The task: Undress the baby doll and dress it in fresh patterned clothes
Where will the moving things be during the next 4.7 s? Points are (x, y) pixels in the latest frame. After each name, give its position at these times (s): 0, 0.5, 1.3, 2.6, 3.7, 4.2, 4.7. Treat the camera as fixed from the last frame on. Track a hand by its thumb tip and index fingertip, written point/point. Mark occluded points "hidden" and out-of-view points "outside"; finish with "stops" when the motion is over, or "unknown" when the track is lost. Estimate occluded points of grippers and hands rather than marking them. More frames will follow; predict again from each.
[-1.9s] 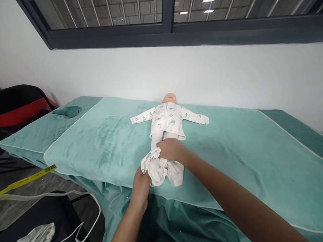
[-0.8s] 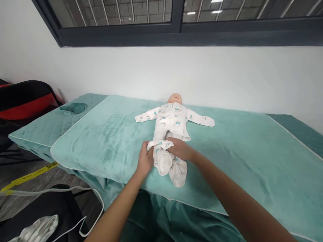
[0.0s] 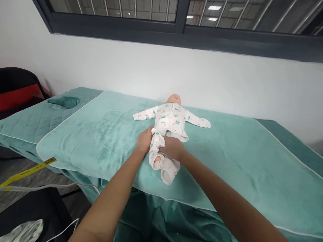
white patterned baby pants: (163, 157) (161, 156) (161, 154) (164, 152) (163, 152) (167, 150) (170, 147)
baby doll: (170, 128) (170, 128) (170, 127) (171, 121) stops
left hand: (154, 135)/(154, 132) (153, 148)/(150, 155) (150, 141)/(149, 143) (144, 122)/(145, 123) (154, 140)/(155, 139) (148, 131)/(150, 129) (152, 134)/(155, 129)
right hand: (162, 148)/(162, 146) (163, 148)/(164, 148) (161, 146)/(165, 147) (204, 129)/(201, 131) (173, 152)/(178, 155) (188, 149)/(192, 155) (187, 131)/(187, 135)

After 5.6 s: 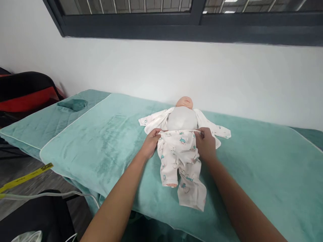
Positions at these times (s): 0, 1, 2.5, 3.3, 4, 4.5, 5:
white patterned baby pants: (180, 158) (180, 156) (180, 152) (184, 150) (184, 149) (185, 150) (183, 151)
baby doll: (182, 129) (182, 129) (182, 126) (183, 122) stops
left hand: (164, 135)/(164, 133) (170, 117)/(169, 119) (167, 131)/(169, 129) (170, 128)/(172, 123) (172, 121)/(173, 117) (171, 122)/(172, 118) (174, 121)/(172, 118)
right hand: (195, 132)/(197, 132) (196, 119)/(200, 125) (198, 125)/(198, 131) (198, 127)/(194, 126) (198, 121)/(191, 122) (198, 119)/(190, 120) (195, 120)/(193, 119)

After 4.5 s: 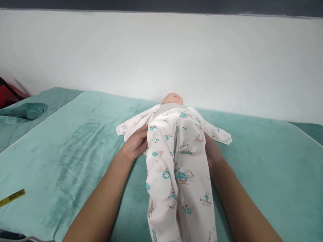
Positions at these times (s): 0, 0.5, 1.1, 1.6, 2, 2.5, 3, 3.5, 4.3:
white patterned baby pants: (179, 169) (175, 171) (175, 171) (175, 172) (172, 169) (170, 172) (169, 174) (171, 171) (171, 170)
left hand: (157, 133)/(160, 127) (161, 133)/(159, 127) (158, 131)/(154, 129) (157, 132)/(153, 132) (154, 128)/(148, 132) (153, 126)/(146, 131) (153, 127)/(149, 125) (152, 123)/(152, 123) (156, 123)/(158, 122)
right hand: (194, 128)/(183, 127) (190, 129)/(187, 126) (185, 132)/(184, 128) (185, 135)/(182, 132) (184, 139)/(182, 128) (184, 139)/(181, 131) (184, 139)/(182, 139) (189, 134)/(187, 131) (185, 126)/(187, 126)

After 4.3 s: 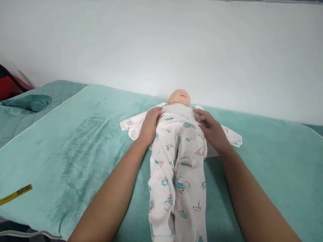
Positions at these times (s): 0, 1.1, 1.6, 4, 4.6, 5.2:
white patterned baby pants: (178, 169) (179, 156) (179, 158) hidden (181, 146) (177, 144)
baby doll: (179, 130) (179, 130) (179, 130) hidden (180, 119) (177, 122)
left hand: (163, 120)/(165, 118) (160, 109)/(159, 111) (160, 112)/(165, 112) unknown
right hand: (195, 124)/(196, 125) (193, 109)/(196, 113) (195, 113)/(194, 116) unknown

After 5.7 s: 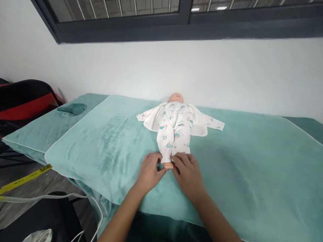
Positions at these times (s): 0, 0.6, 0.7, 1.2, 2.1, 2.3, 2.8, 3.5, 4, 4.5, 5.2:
white patterned baby shirt: (176, 114) (176, 114) (176, 114) (176, 114) (176, 114) (176, 114) (176, 114) (177, 107) (177, 110) (177, 114) (176, 114)
left hand: (165, 168)/(164, 164) (160, 167)/(159, 167) (158, 168)/(158, 169) (148, 172)/(152, 164) (147, 147)/(149, 146) (148, 135)/(148, 133) (153, 120)/(148, 120) (153, 107)/(150, 111) (164, 102)/(165, 104) (176, 103)/(175, 104) (174, 101)/(174, 104)
right hand: (175, 166)/(171, 161) (173, 175)/(171, 176) (175, 175)/(170, 172) (187, 168)/(185, 167) (199, 144)/(198, 148) (203, 132)/(204, 132) (203, 123)/(205, 125) (193, 107)/(194, 111) (195, 105)/(194, 111) (184, 104)/(185, 109) (183, 105)/(184, 108)

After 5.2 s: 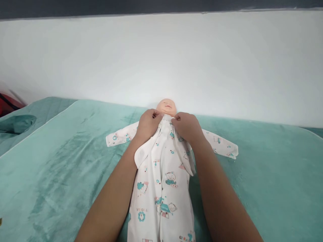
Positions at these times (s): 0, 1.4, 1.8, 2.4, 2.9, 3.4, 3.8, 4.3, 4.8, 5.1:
left hand: (161, 116)/(161, 119) (164, 114)/(164, 117) (165, 115)/(165, 117) (166, 114)/(165, 116) (166, 113)/(166, 119) (170, 116)/(172, 119) (166, 117)/(170, 118) (164, 119)/(167, 115) (163, 123)/(163, 126) (165, 129)/(162, 131)
right hand: (175, 121)/(176, 126) (172, 122)/(175, 127) (171, 114)/(169, 115) (170, 117)/(168, 116) (169, 116)/(165, 118) (170, 120)/(168, 117) (167, 120)/(167, 116) (170, 121)/(168, 116) (166, 126)/(175, 127) (174, 133)/(185, 136)

